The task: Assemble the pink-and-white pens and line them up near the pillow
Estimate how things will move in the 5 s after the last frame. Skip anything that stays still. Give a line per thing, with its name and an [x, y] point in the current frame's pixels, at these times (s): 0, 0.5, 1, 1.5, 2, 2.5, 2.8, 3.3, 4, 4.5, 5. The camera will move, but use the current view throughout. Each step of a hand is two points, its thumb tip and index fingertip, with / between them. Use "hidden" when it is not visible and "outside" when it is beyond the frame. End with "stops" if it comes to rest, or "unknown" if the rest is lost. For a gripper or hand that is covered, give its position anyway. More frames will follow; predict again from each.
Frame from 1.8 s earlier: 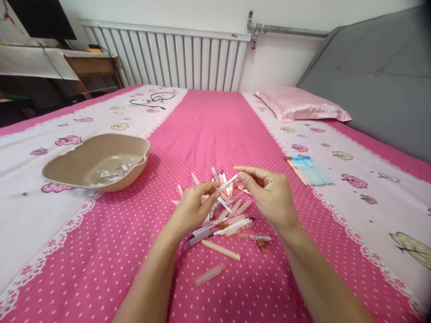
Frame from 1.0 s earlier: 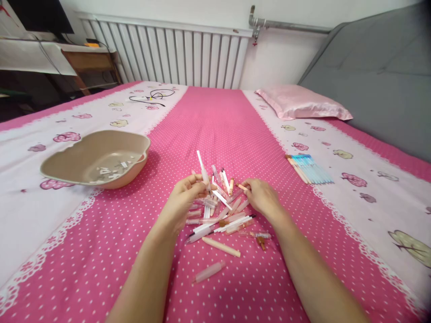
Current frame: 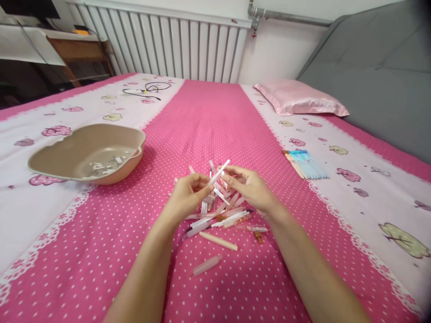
translucent pink pen barrel: [211, 181] [214, 192] hidden hidden hidden hidden hidden hidden hidden hidden hidden
white pen refill: [218, 173] [255, 162] [260, 161] [259, 162] [253, 164] [243, 167] [241, 168] [220, 171] [209, 165] [216, 169] [224, 176]
peach pen barrel: [219, 240] [219, 240] [219, 243] [223, 207] [217, 191] [217, 191] [217, 190] [214, 182] [206, 177] [211, 180] [215, 185]
peach pen top with brown end: [236, 180] [235, 186] [235, 186] [235, 186] [235, 186] [235, 186] [235, 186] [235, 186] [236, 185] [238, 166] [248, 157]
left hand: [219, 187]/[215, 186] [216, 196]/[215, 197] [214, 246]/[222, 244] [227, 210]/[224, 220] [224, 190]/[223, 198] [223, 190]/[222, 197] [222, 189]/[222, 195] [217, 186]/[218, 192] [210, 180]/[210, 184] [215, 185]/[216, 187] [218, 188]/[219, 194]
right hand: [223, 176]/[217, 169] [262, 152]/[254, 158] [275, 147]/[261, 157] [276, 147]/[261, 156] [266, 150]/[254, 160] [251, 155]/[242, 163] [248, 156]/[239, 165] [234, 166]/[227, 154] [236, 187]/[234, 180] [232, 172]/[234, 169] [240, 159]/[242, 157]

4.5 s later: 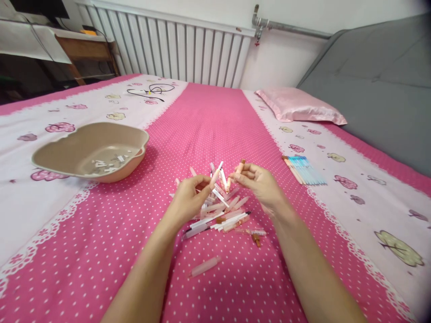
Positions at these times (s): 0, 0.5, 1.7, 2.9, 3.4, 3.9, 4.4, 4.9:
white pen refill: [218, 170] [226, 178] hidden hidden hidden hidden hidden hidden
peach pen barrel: [213, 181] [217, 187] [220, 187] stops
peach pen top with brown end: [239, 169] [249, 161] [236, 168] stops
left hand: [216, 186]/[217, 189] [219, 190]/[220, 196] [219, 191]/[221, 201] [224, 192]/[226, 200] stops
right hand: [233, 174]/[235, 171] [242, 162]/[243, 160] [230, 173]/[229, 168] [230, 178]/[229, 164] [228, 178]/[229, 167] [231, 175]/[227, 160] [226, 178]/[227, 166] [230, 176]/[224, 161]

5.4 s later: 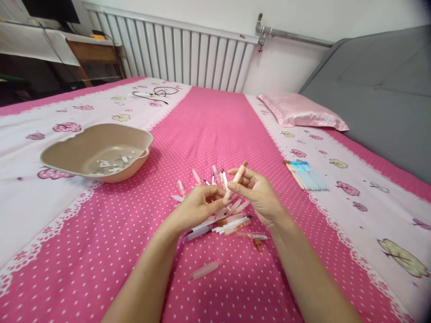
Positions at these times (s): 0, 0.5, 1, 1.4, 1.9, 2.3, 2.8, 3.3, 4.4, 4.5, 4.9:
peach pen barrel: [228, 195] [226, 199] [226, 194] [224, 193] [225, 193] [226, 191] [213, 185] [207, 183] [218, 187] [219, 188] [221, 190]
peach pen top with brown end: [240, 173] [236, 171] [235, 171] [235, 172] [234, 171] [235, 174] [216, 160] [209, 157] [230, 170] [234, 174] [236, 178]
small brown pen cap: [257, 242] [257, 242] [257, 242] [257, 242] [257, 242] [257, 242] [257, 242] hidden hidden [253, 166] [250, 166]
left hand: [230, 201]/[229, 206] [231, 200]/[235, 209] [233, 203]/[226, 205] [231, 202]/[220, 201] [232, 194]/[234, 202] [231, 193]/[237, 191] [223, 183]/[216, 182] [219, 181]/[211, 179] [223, 189]/[220, 189] [224, 191]/[222, 191] [226, 193]/[224, 193]
right hand: [228, 185]/[229, 174] [233, 183]/[227, 168] [231, 183]/[227, 168] [228, 183]/[226, 170] [229, 184]/[226, 167] [227, 187]/[227, 169] [222, 191]/[223, 173] [231, 226]/[220, 227] [245, 172]/[247, 167] [253, 167]/[257, 162] [254, 167]/[258, 162]

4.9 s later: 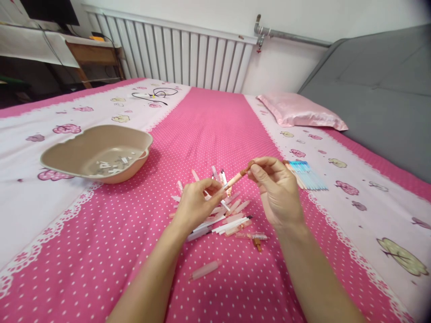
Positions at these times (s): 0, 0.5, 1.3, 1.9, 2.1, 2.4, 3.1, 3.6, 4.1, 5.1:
peach pen barrel: [220, 190] [220, 191] [220, 190] [208, 183] [205, 184] [205, 184] [208, 184] [208, 184] [208, 182] [297, 169]
peach pen top with brown end: [235, 179] [234, 178] [234, 175] [211, 158] [204, 158] [202, 157] [209, 156] [201, 158] [197, 158] [292, 148]
small brown pen cap: [249, 167] [244, 169] [242, 167] [213, 146] [203, 145] [200, 144] [209, 143] [198, 146] [191, 147] [289, 137]
left hand: [225, 193]/[223, 193] [225, 194]/[223, 193] [226, 193]/[224, 192] [215, 183]/[208, 181] [213, 182]/[205, 180] [214, 180]/[203, 180] [214, 177]/[212, 177] [214, 178]/[208, 178] stops
right hand: [252, 168]/[256, 163] [248, 170]/[252, 165] [247, 169]/[247, 163] [214, 200]/[215, 186] [206, 208]/[210, 198] [204, 207]/[208, 203] [207, 203]/[208, 205] [206, 200]/[212, 194] [209, 194]/[213, 192] [297, 172]/[296, 171]

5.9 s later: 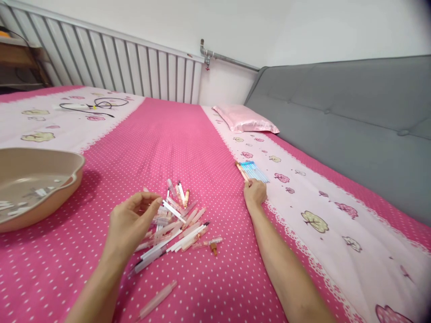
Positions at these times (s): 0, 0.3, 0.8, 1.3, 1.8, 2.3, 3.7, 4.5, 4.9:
peach pen barrel: [244, 177] [243, 177] [243, 176] [243, 177] [243, 180] [236, 188] stops
peach pen top with brown end: [239, 167] [238, 168] [238, 167] [238, 168] [237, 171] [228, 177] stops
small brown pen cap: [237, 163] [235, 164] [235, 164] [235, 164] [234, 166] [226, 173] stops
left hand: [163, 200]/[159, 199] [163, 201]/[158, 201] [164, 201]/[159, 201] [162, 202]/[158, 201] [157, 201]/[155, 202] [123, 215]/[126, 214] [155, 212]/[166, 207] [143, 217]/[153, 214] [142, 220]/[152, 217]
right hand: [249, 181]/[249, 181] [248, 181]/[248, 181] [248, 182]/[250, 181] [249, 183]/[248, 179] [248, 182]/[250, 177] [217, 192]/[217, 190] [180, 209]/[173, 206] [187, 208]/[176, 205] [188, 209]/[179, 210]

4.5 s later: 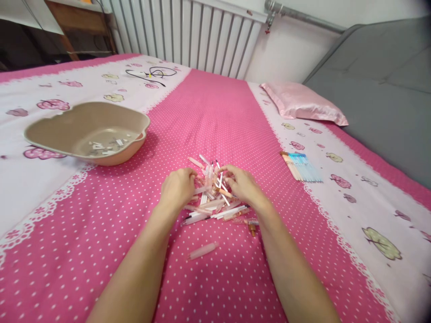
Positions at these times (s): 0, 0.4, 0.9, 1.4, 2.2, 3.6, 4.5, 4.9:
white pen refill: [221, 179] [221, 176] [242, 155] [244, 157] stops
translucent pink pen barrel: hidden hidden hidden hidden [206, 185] [212, 174] [196, 167] [203, 179]
left hand: [191, 177]/[196, 177] [189, 179]/[196, 180] [188, 181]/[193, 182] [182, 187]/[181, 197] [196, 190]/[197, 192] [207, 184]/[213, 184] [187, 162]/[193, 160] [198, 175]/[205, 175]
right hand: [229, 180]/[218, 174] [229, 181]/[220, 180] [242, 152]/[237, 151] [246, 150]/[242, 151] [244, 151]/[241, 150] stops

